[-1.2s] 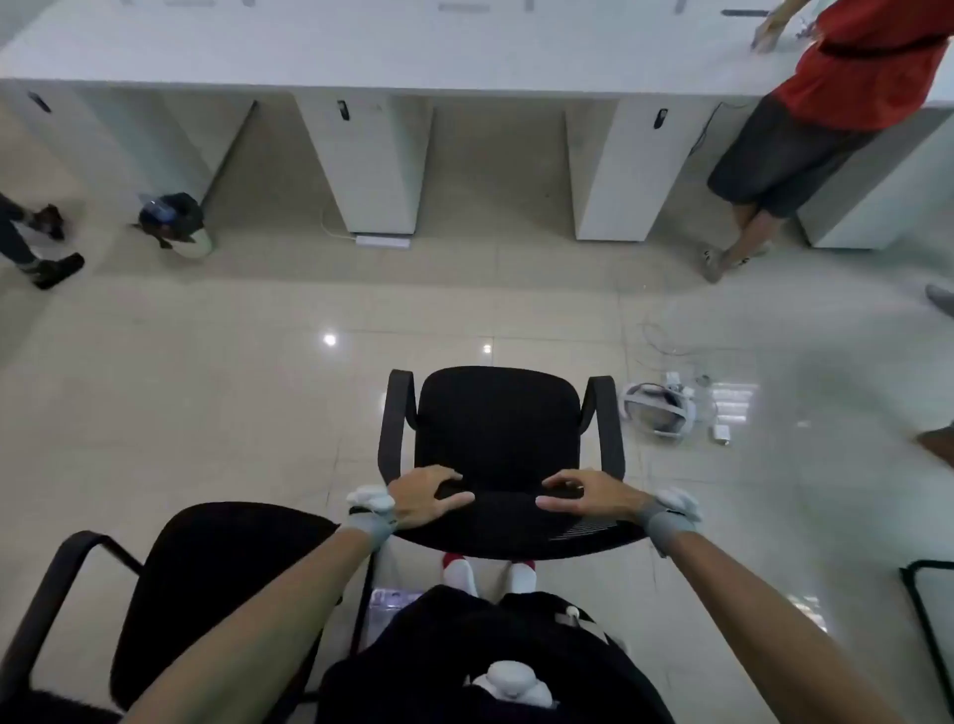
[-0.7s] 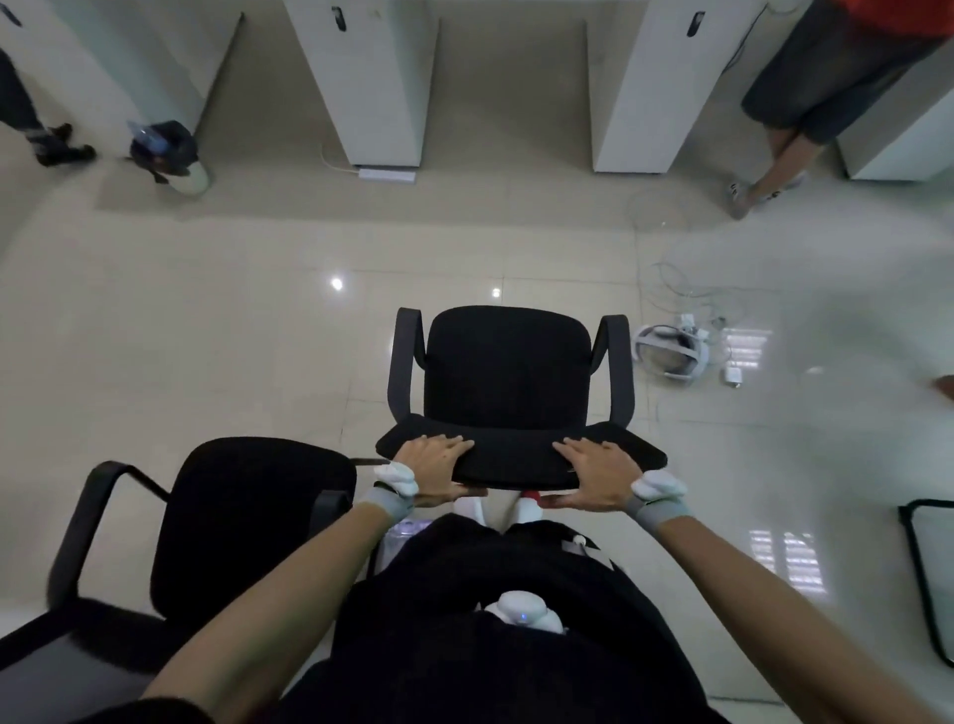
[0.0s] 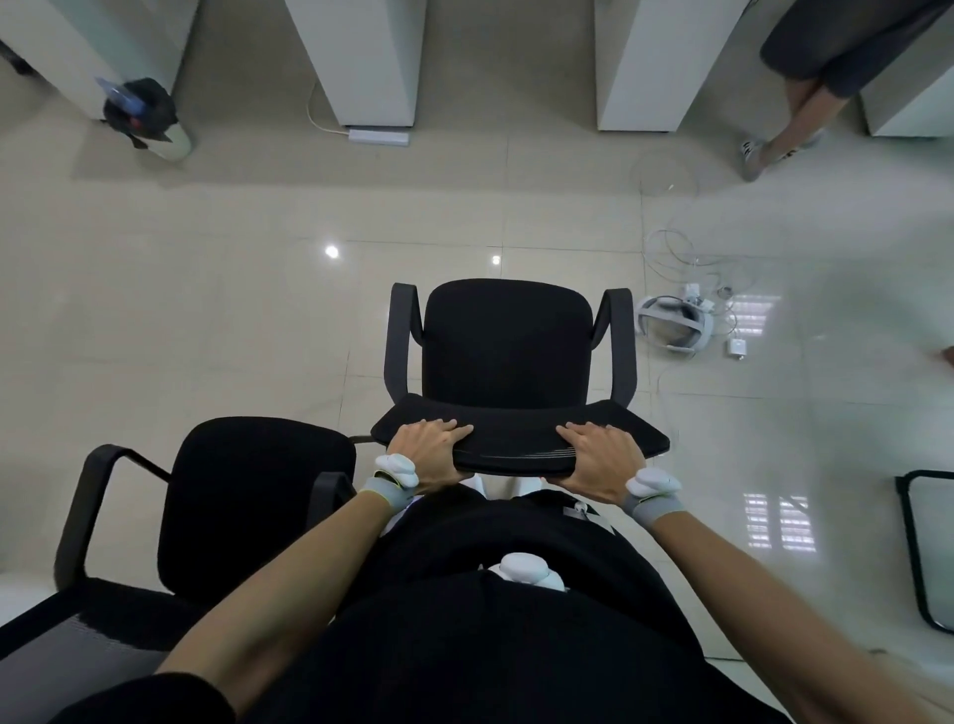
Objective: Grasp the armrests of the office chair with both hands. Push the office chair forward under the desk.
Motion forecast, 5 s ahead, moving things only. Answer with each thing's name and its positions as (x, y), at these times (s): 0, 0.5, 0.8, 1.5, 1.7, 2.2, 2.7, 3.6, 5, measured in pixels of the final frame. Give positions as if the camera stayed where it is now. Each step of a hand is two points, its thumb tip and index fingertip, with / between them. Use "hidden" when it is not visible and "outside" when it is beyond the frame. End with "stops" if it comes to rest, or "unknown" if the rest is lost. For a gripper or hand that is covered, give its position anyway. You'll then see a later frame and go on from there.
black office chair with armrests: (510, 382) (507, 344) (503, 312) (505, 219) (509, 183) (514, 116) (515, 61) outside outside
left hand: (479, 465)/(472, 415) (475, 422)/(469, 380) (472, 383)/(469, 343) (477, 270)/(474, 242) (482, 232)/(479, 208) (487, 159)/(482, 143) (484, 95)/(480, 83) (486, 5)/outside outside
right hand: (539, 469)/(559, 421) (532, 427)/(552, 381) (528, 383)/(546, 345) (527, 271)/(543, 249) (531, 232)/(546, 213) (535, 161)/(550, 152) (530, 96)/(547, 98) outside outside

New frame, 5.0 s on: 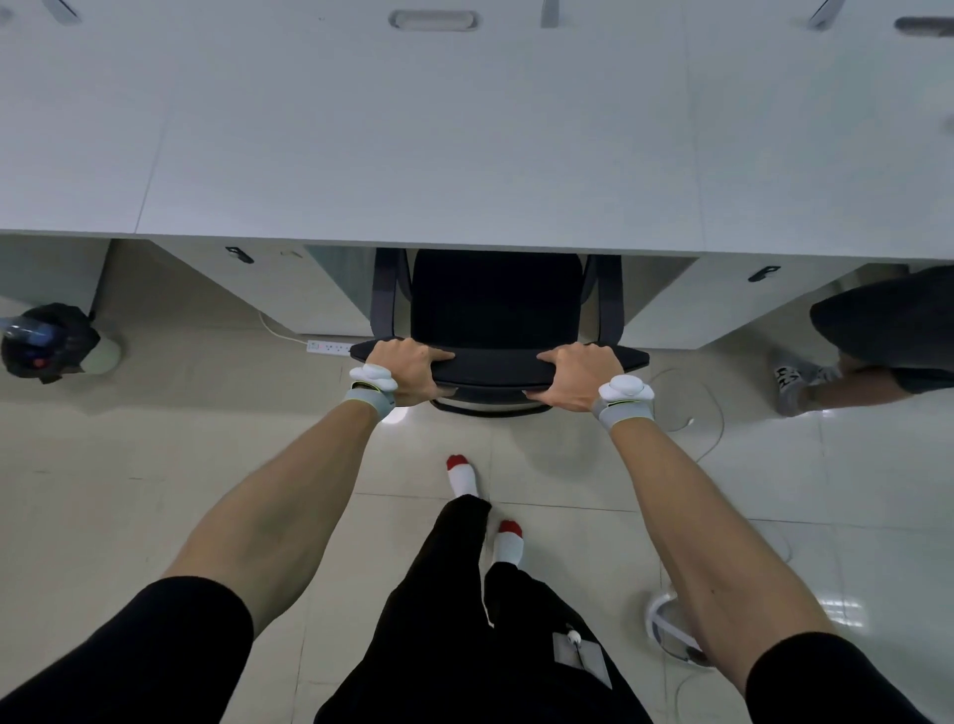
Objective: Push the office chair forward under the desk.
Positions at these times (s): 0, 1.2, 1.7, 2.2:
black office chair with armrests: (496, 334) (483, 252) stops
left hand: (462, 380)/(455, 345) (458, 267)/(451, 240) (458, 252)/(452, 228) (459, 255)/(452, 232)
right hand: (518, 386)/(537, 350) (509, 270)/(526, 245) (508, 256)/(526, 232) (508, 257)/(527, 236)

